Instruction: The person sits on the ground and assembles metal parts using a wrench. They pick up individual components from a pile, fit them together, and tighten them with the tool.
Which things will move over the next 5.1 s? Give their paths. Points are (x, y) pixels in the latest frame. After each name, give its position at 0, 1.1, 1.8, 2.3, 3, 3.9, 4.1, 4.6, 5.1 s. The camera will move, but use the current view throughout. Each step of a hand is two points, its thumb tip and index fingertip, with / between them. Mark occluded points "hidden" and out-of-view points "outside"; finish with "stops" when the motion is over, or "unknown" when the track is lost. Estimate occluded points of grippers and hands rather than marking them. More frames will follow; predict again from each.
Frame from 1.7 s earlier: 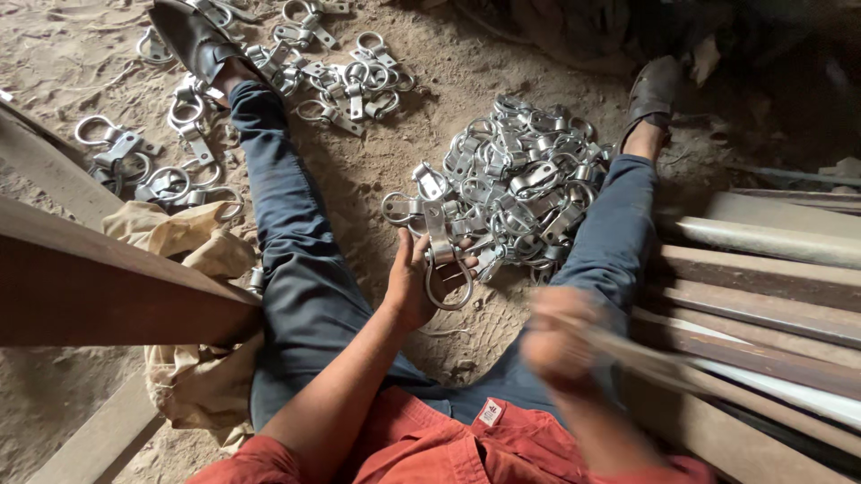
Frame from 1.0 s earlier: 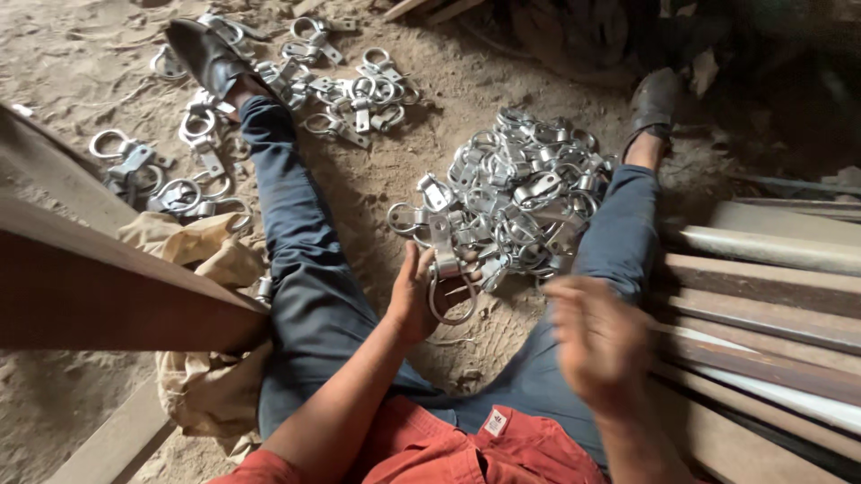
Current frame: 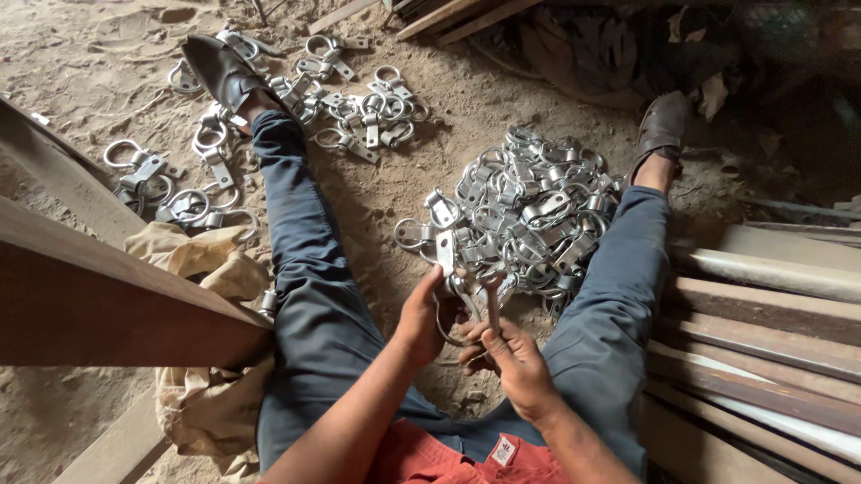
silver metal ring with hinged plate: (453, 289) (455, 290) (447, 294) (459, 290) (480, 319) (483, 317) (457, 307) (460, 308) (470, 312)
steel open-ended wrench: (494, 317) (631, 263) (484, 329) (503, 312) (511, 313) (527, 308) (512, 315) stops
left hand: (435, 270)/(462, 276) (445, 264)/(464, 289) (442, 270)/(464, 290) (438, 273)/(462, 273) (465, 303)/(479, 281) (477, 313)/(478, 274) (443, 274)/(473, 283) (456, 285)/(467, 262) (458, 318)/(474, 267)
right hand: (493, 332)/(475, 338) (638, 314)/(615, 302) (491, 347)/(493, 343) (502, 334)/(490, 333) (506, 334)/(490, 331) (515, 329)/(500, 330) (500, 337)/(490, 338) stops

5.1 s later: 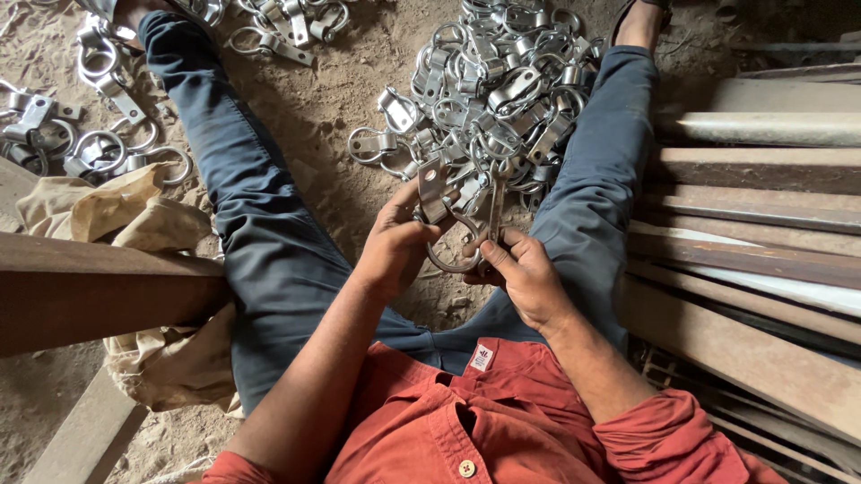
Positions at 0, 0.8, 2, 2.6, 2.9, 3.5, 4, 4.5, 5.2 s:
silver metal ring with hinged plate: (444, 223) (451, 241) (451, 235) (440, 233) (435, 225) (425, 224) (432, 219) (436, 218) (433, 226)
steel open-ended wrench: (494, 221) (498, 223) (507, 236) (511, 229) (515, 233) (498, 237) (470, 229) (570, 227) (470, 231)
left hand: (431, 233)/(441, 172) (430, 209)/(437, 174) (408, 191)/(416, 181) (425, 196)/(464, 198) (413, 194)/(459, 186) (400, 186)/(449, 181) (400, 184)/(447, 177) (415, 192)/(452, 190) (411, 192)/(455, 208)
right hand: (486, 245)/(473, 244) (486, 247)/(479, 246) (491, 249)/(484, 246) (502, 237)/(489, 231) (519, 239)/(507, 232) (498, 248)/(495, 254) (481, 239)/(482, 250) (515, 235)/(498, 247) (482, 244)/(481, 262)

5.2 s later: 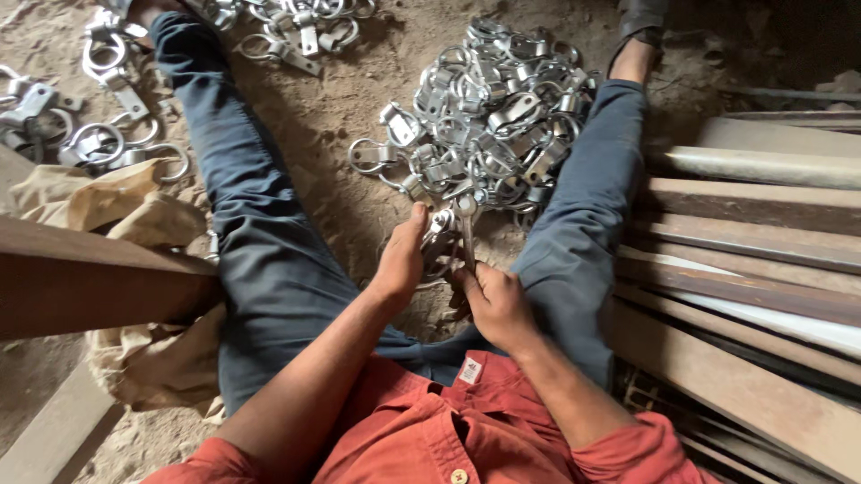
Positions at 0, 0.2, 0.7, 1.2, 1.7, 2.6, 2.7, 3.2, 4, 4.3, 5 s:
silver metal ring with hinged plate: (433, 239) (436, 237) (434, 233) (434, 235) (425, 245) (431, 244) (436, 240) (439, 240) (460, 239) (483, 271) (473, 268)
steel open-ended wrench: (468, 246) (529, 244) (467, 249) (469, 252) (723, 248) (470, 247) (500, 221) (449, 280) (534, 236) (539, 225) (530, 231)
left hand: (415, 205)/(455, 223) (414, 205)/(452, 224) (414, 205)/(448, 223) (417, 208)/(447, 223) (402, 206)/(444, 227) (405, 207)/(451, 221) (408, 209)/(449, 217) (394, 202)/(456, 202) (423, 213)/(456, 238) (456, 248)/(471, 289) (444, 232)/(444, 269)
right hand: (480, 259)/(477, 277) (496, 251)/(484, 271) (459, 267)/(468, 284) (462, 263)/(465, 288) (590, 256)/(568, 264) (470, 270)/(470, 283) (486, 262)/(471, 266) (448, 292)/(443, 292) (518, 252)/(498, 252) (527, 240)/(509, 241) (524, 246)/(510, 254)

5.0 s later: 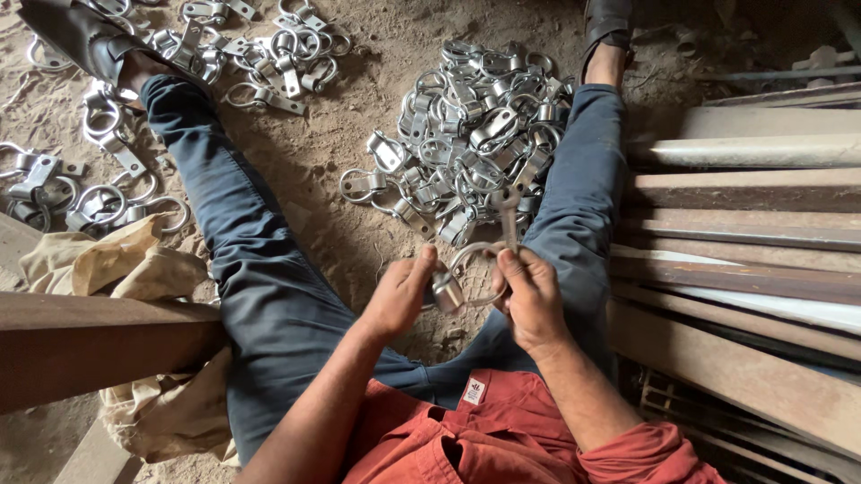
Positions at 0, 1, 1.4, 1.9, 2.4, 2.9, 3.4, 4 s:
silver metal ring with hinged plate: (463, 280) (470, 269) (461, 274) (474, 256) (474, 262) (472, 262) (434, 261) (427, 260)
steel open-ended wrench: (511, 238) (530, 241) (498, 257) (538, 238) (523, 237) (518, 237) (484, 259) (472, 270)
left hand: (430, 249)/(437, 284) (431, 262)/(424, 244) (432, 269)/(429, 249) (444, 260)/(433, 239) (440, 259)/(450, 249) (438, 260)/(447, 253) (389, 236)/(418, 244) (375, 237)/(425, 225)
right hand: (507, 252)/(495, 262) (518, 250)/(504, 255) (492, 262)/(486, 257) (523, 249)/(507, 255) (519, 253)/(497, 252) (521, 253)/(496, 255) (480, 275)/(470, 278) (460, 288)/(453, 289)

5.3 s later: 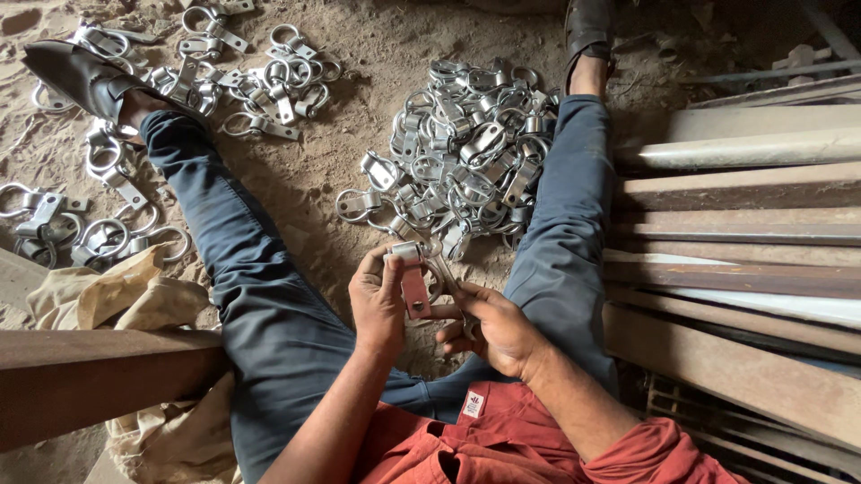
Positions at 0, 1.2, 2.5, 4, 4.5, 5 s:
silver metal ring with hinged plate: (416, 278) (398, 271) (410, 273) (425, 264) (401, 280) (405, 282)
steel open-ended wrench: (455, 293) (453, 283) (507, 264) (493, 252) (492, 250) (553, 266)
left hand: (395, 257)/(403, 246) (360, 247)/(389, 223) (371, 252)/(416, 257) (399, 265)/(416, 252) (377, 256)/(398, 227) (384, 255)/(405, 233)
right hand: (461, 291)/(439, 288) (466, 284)/(441, 282) (493, 285)/(475, 274) (503, 257)/(477, 267) (500, 259)/(477, 268) (510, 287)/(492, 282)

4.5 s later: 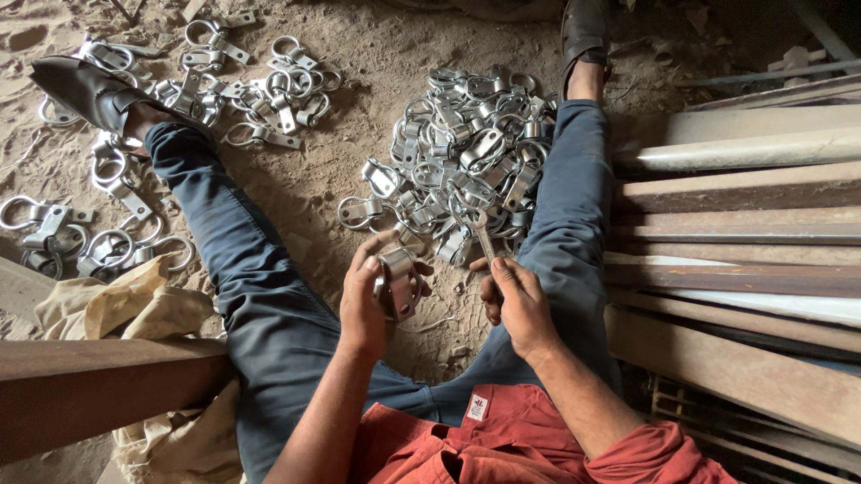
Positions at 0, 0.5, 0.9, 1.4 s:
silver metal ring with hinged plate: (398, 284) (402, 286) (403, 295) (430, 215)
steel open-ended wrench: (490, 253) (550, 268) (470, 274) (472, 250)
left hand: (375, 260)/(395, 231) (382, 259)/(403, 237) (388, 266)/(395, 256) (416, 192)/(437, 198)
right hand: (497, 261)/(475, 271) (507, 289)/(489, 284) (467, 287)/(458, 290) (472, 269)/(463, 278)

